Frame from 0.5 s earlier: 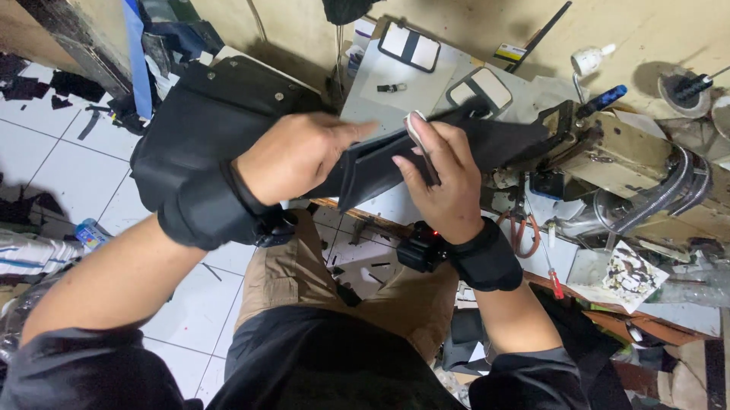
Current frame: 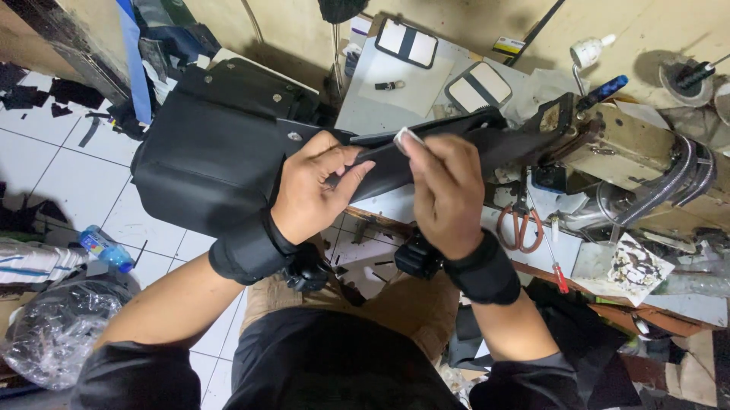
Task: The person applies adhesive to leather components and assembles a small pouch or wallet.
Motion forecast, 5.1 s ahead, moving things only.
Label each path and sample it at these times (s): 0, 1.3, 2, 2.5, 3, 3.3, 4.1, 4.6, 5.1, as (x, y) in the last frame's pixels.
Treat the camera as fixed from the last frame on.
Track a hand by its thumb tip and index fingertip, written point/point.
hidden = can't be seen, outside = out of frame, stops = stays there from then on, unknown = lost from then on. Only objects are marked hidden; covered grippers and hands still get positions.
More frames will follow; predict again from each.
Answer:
folded black leather piece: (401, 159) (428, 137) (421, 144) (418, 147) (421, 138) (427, 139) (436, 152) stops
small whitish rubbing pad: (404, 139) (396, 143) (419, 127) (415, 128) (384, 142) (387, 144) (447, 124) hidden hidden
left hand: (370, 171)/(364, 153) (371, 167)/(373, 155) (370, 167)/(368, 158) (369, 169)/(368, 158) (367, 169)/(366, 160) (368, 169)/(366, 160) (374, 176)/(373, 166) stops
right hand: (410, 161)/(402, 134) (411, 173)/(390, 146) (414, 158)/(400, 135) (414, 158)/(400, 138) (391, 174)/(374, 149) (405, 167)/(389, 143) (456, 151)/(437, 129) (475, 145)/(455, 122) (481, 143)/(466, 119)

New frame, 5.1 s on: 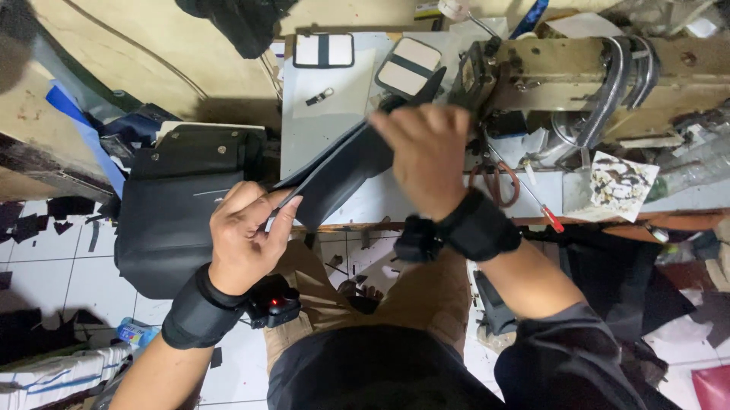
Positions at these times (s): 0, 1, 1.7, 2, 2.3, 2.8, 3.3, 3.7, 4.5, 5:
folded black leather piece: (354, 156) (378, 146) (369, 154) (370, 155) (367, 155) (371, 154) (371, 155) (367, 157) (351, 165) (352, 162)
left hand: (296, 201)/(292, 193) (314, 191)/(321, 175) (304, 202)/(325, 171) (303, 196)/(323, 171) (305, 189)/(322, 171) (306, 187)/(317, 175) (305, 187)/(317, 173) (302, 189)/(312, 181) (307, 190)/(315, 177) (312, 186)/(316, 174)
right hand: (398, 129)/(373, 112) (426, 113)/(406, 92) (406, 139)/(380, 117) (404, 141)/(384, 115) (407, 137)/(387, 112) (408, 134)/(387, 114) (407, 137)/(388, 112) (401, 140)/(385, 114) (378, 154)/(361, 138) (377, 155)/(353, 134)

